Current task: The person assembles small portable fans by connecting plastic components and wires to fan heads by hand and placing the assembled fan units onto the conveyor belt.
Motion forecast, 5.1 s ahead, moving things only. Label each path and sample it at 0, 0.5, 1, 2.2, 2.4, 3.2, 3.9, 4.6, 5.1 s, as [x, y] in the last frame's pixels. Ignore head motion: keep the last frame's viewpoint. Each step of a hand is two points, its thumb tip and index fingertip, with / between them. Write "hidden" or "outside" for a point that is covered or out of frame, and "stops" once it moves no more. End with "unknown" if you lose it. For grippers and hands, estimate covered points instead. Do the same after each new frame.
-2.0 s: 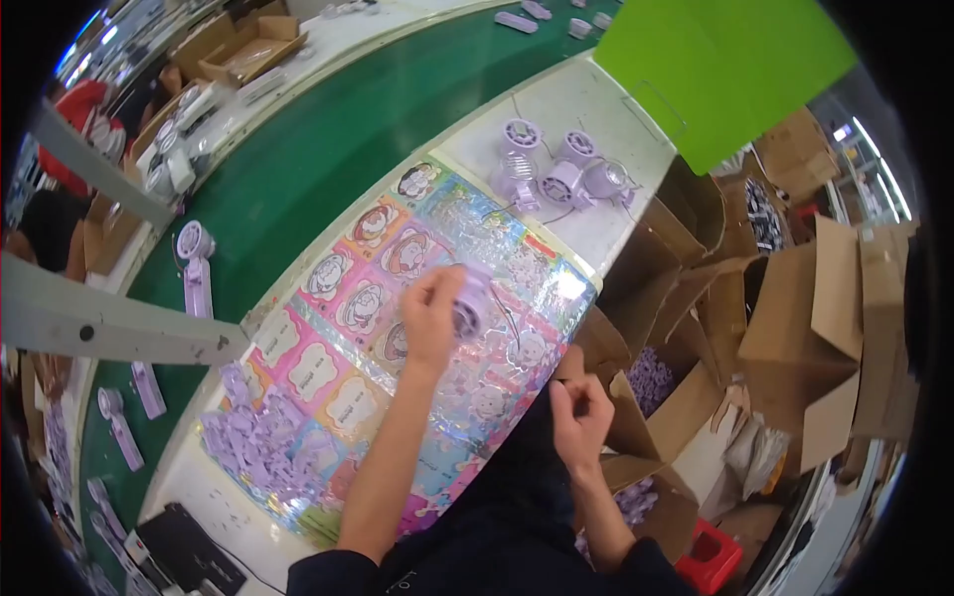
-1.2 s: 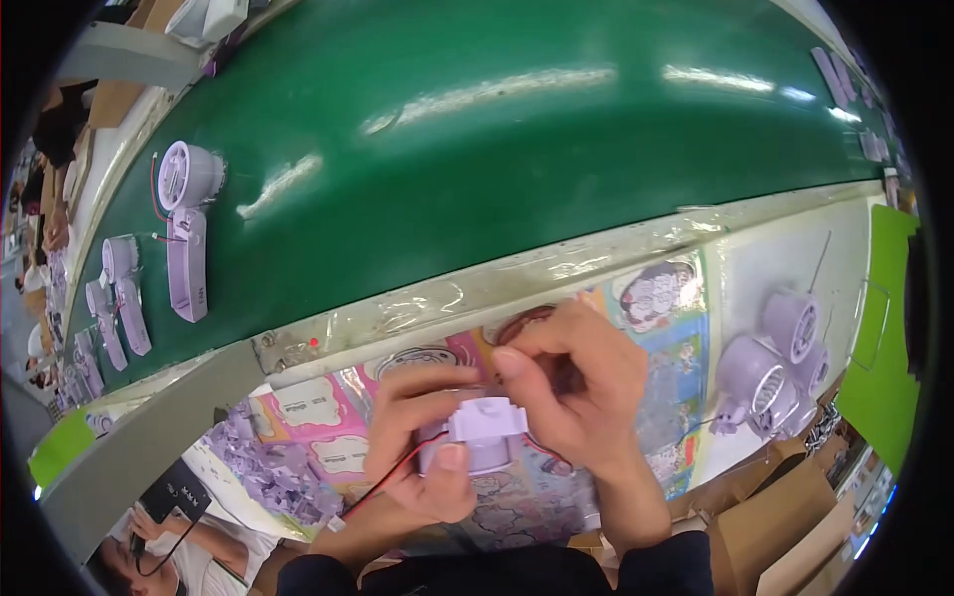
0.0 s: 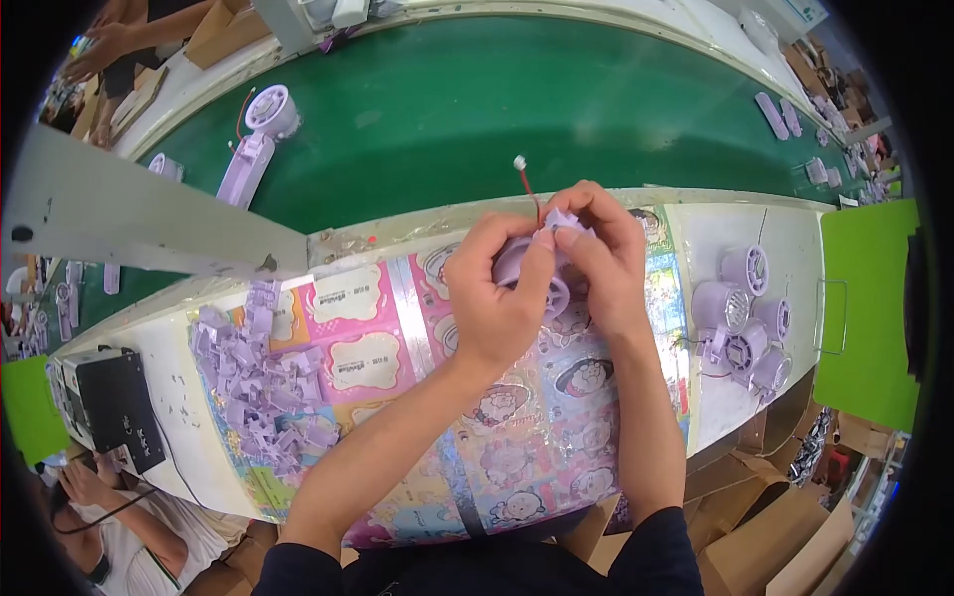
left hand: [542, 237]/[537, 233] [533, 245]/[523, 219] [558, 252]/[549, 233] [550, 257]/[541, 245] [551, 256]/[543, 244] [550, 248]/[540, 235] [547, 242]/[530, 232] [554, 246]/[538, 240] [543, 244]/[537, 236]
right hand: [556, 233]/[548, 217] [544, 233]/[571, 226] [569, 267]/[578, 226] [567, 251]/[583, 243] [564, 236]/[581, 238] [569, 219]/[586, 220] [567, 240]/[563, 223] [572, 239]/[573, 238] [559, 238]/[569, 217]

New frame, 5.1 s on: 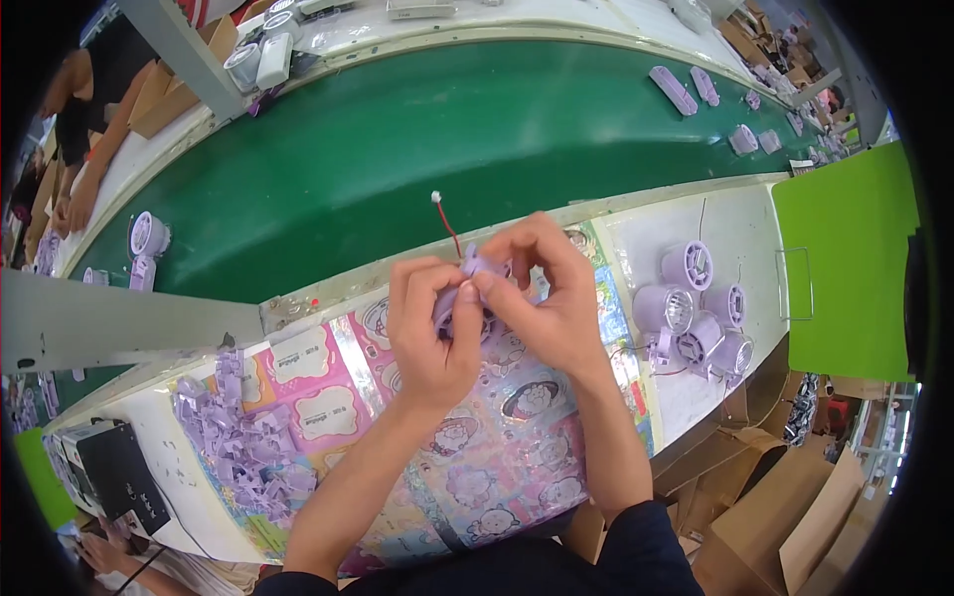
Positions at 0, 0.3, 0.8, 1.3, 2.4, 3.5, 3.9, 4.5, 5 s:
purple fan head with wires: [464, 308] [477, 307] [472, 310] [470, 313] [480, 320] stops
left hand: [469, 283]/[462, 277] [479, 280]/[466, 268] [476, 280]/[458, 237] [474, 281]/[460, 247] [496, 295]/[485, 262] [506, 313]/[500, 274] stops
right hand: [482, 277]/[489, 255] [488, 265]/[490, 235] [483, 261]/[476, 228] [487, 246]/[480, 237] [501, 262]/[501, 250] [521, 264]/[523, 257] [523, 261]/[528, 254] [516, 253]/[522, 246] [516, 255]/[526, 246]

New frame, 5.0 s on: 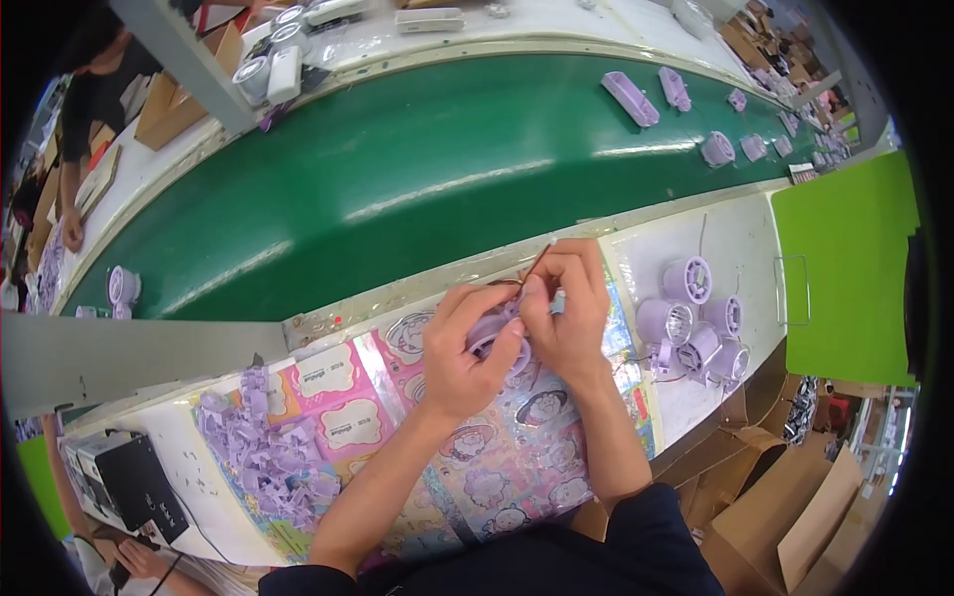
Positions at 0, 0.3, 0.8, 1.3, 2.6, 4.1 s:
purple fan head with wires: [498, 340] [478, 341] [478, 339] [475, 346] [485, 246] [512, 439]
purple fan handle shell: [629, 98] [629, 98] [629, 98] [629, 98] [629, 98] [441, 439]
left hand: [515, 324]/[510, 291] [495, 317]/[491, 290] [492, 315]/[490, 288] [484, 322]/[482, 290] [545, 142]/[551, 135] [443, 448]/[458, 400]
right hand: [526, 275]/[536, 268] [511, 275]/[520, 268] [511, 274]/[523, 267] [504, 280]/[516, 274] [468, 268]/[520, 206] [496, 459]/[510, 431]

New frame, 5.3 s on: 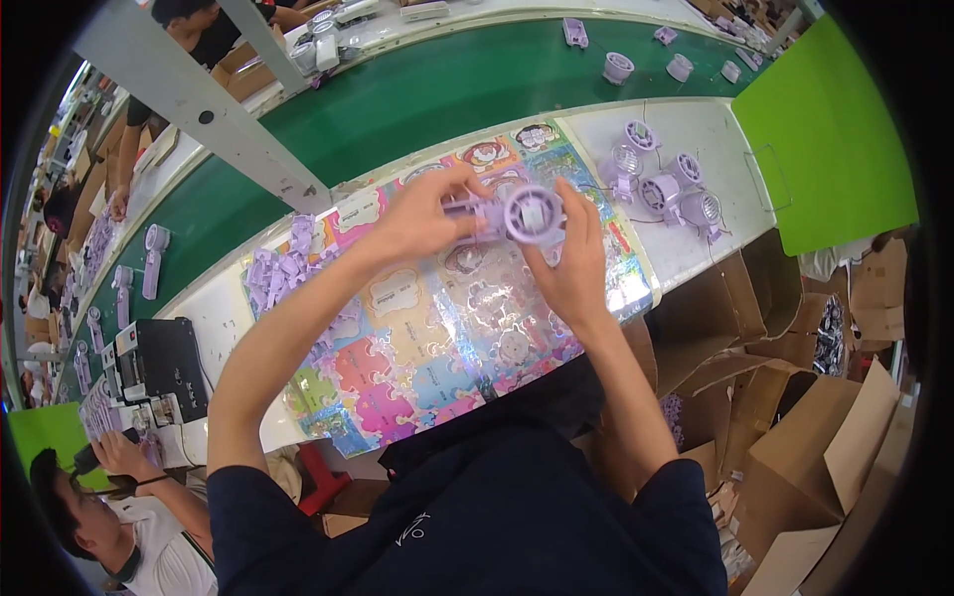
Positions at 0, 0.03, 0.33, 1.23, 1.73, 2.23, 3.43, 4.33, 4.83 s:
purple fan head with wires: [532, 213] [520, 199] [389, 94] [326, 114] stops
purple fan handle shell: [467, 218] [460, 203] [376, 133] [322, 153] stops
purple fan head with wires: [617, 67] [617, 67] [617, 67] [617, 67] [586, 87] [471, 232] [427, 334] [431, 350] [424, 327]
left hand: [478, 226]/[478, 199] [473, 211]/[472, 185] [385, 119]/[365, 118] [595, 80]/[610, 51] [584, 100]/[582, 92] [478, 245]/[472, 239] [440, 346]/[426, 292] [439, 338]/[435, 328] [430, 306]/[426, 304]
right hand: [533, 244]/[547, 191] [531, 241]/[552, 192] [522, 244]/[534, 221] [522, 251]/[526, 239] [518, 253]/[526, 247] [536, 233]/[540, 232] [453, 322]/[437, 308] [451, 345]/[444, 317] [448, 313]/[440, 290]

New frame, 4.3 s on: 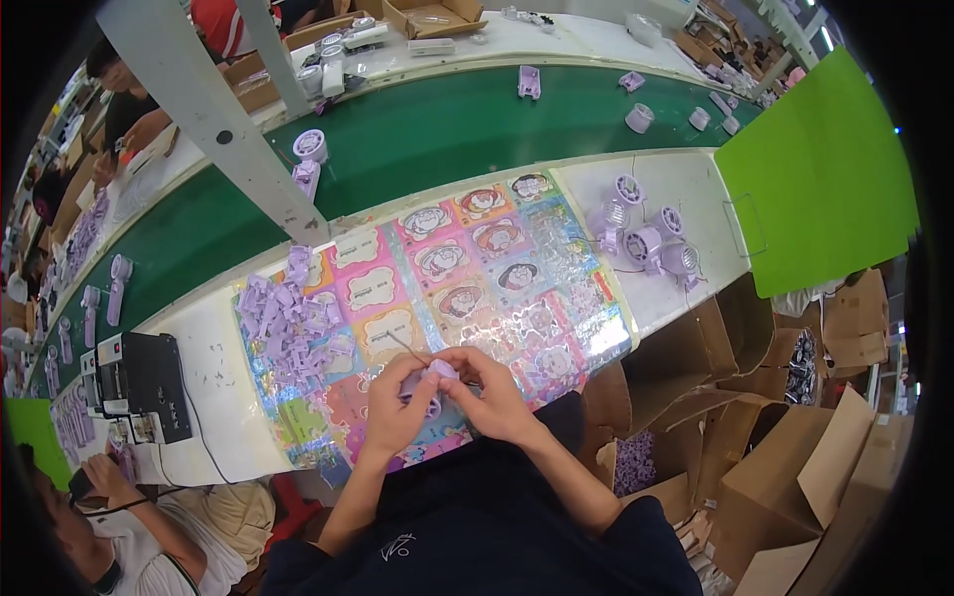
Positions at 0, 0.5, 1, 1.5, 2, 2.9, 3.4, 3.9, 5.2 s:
purple fan head with wires: [423, 387] [419, 366] [410, 321] [415, 320] [410, 321] [542, 303] [518, 310] [516, 315] [517, 302]
purple fan handle shell: [529, 82] [529, 82] [529, 82] [486, 91] [443, 266] [467, 298] [467, 323] [475, 329] [473, 334]
left hand: [430, 377]/[426, 366] [424, 346]/[420, 343] [393, 306]/[398, 299] [406, 309]/[404, 299] [396, 306]/[397, 295] [455, 309]/[465, 266] [467, 342]/[476, 298] [481, 341]/[486, 305] [479, 325]/[479, 295]
right hand: [442, 384]/[435, 356] [442, 353]/[434, 330] [518, 141]/[491, 119] [497, 136]/[479, 122] [508, 331]/[470, 306] [526, 323]/[571, 255] [507, 330]/[520, 277] [513, 334]/[517, 281] [518, 318]/[508, 277]

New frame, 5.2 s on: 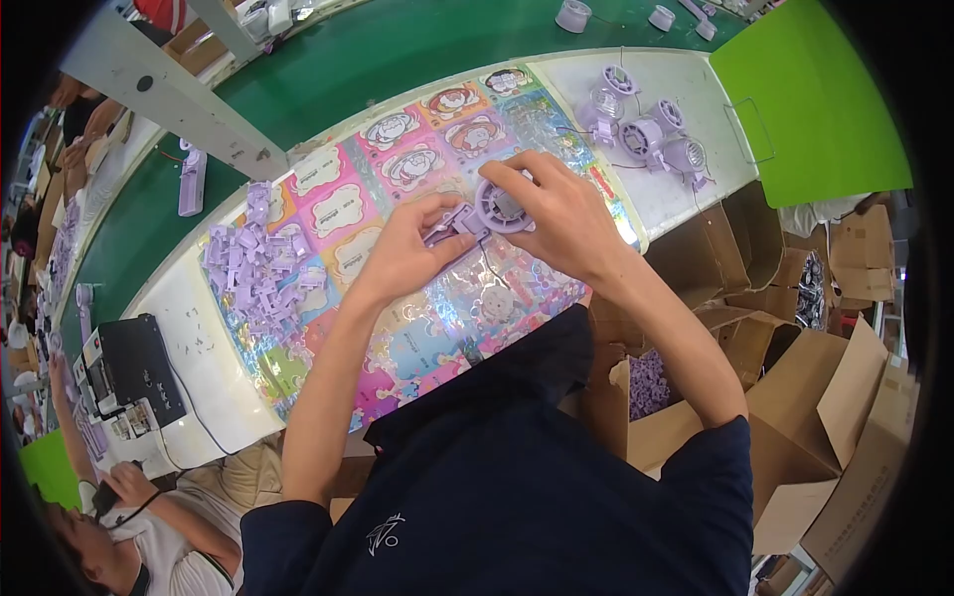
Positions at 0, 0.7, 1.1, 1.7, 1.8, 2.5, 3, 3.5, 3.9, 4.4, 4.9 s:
purple fan head with wires: [507, 203] [443, 123] [418, 30] [330, 45] stops
purple fan handle shell: [447, 229] [425, 201] [407, 87] [344, 50] stops
purple fan head with wires: [572, 16] [572, 16] [572, 16] [572, 16] [572, 16] [572, 16] [518, 32] [426, 115] [424, 167] [423, 230] [424, 216]
small purple plastic clip: hidden hidden hidden hidden hidden hidden hidden hidden hidden [356, 175] [472, 210]
left hand: [466, 235]/[464, 202] [427, 173]/[432, 162] [410, 72]/[413, 72] [348, 63]/[333, 56] [371, 66]/[361, 50] [430, 115]/[425, 114] [436, 113]/[427, 116] [407, 122]/[425, 119] [432, 224]/[421, 186] [464, 241]/[438, 194] [464, 242]/[434, 195]
right hand: [510, 221]/[491, 173] [532, 170]/[547, 180] [537, 176]/[552, 187] [533, 175]/[547, 186] [534, 174]/[548, 185] [511, 134]/[521, 124] [521, 50]/[529, 20] [442, 158]/[447, 101] [333, 249]/[313, 227] [359, 197]/[342, 152] [472, 235]/[454, 203]

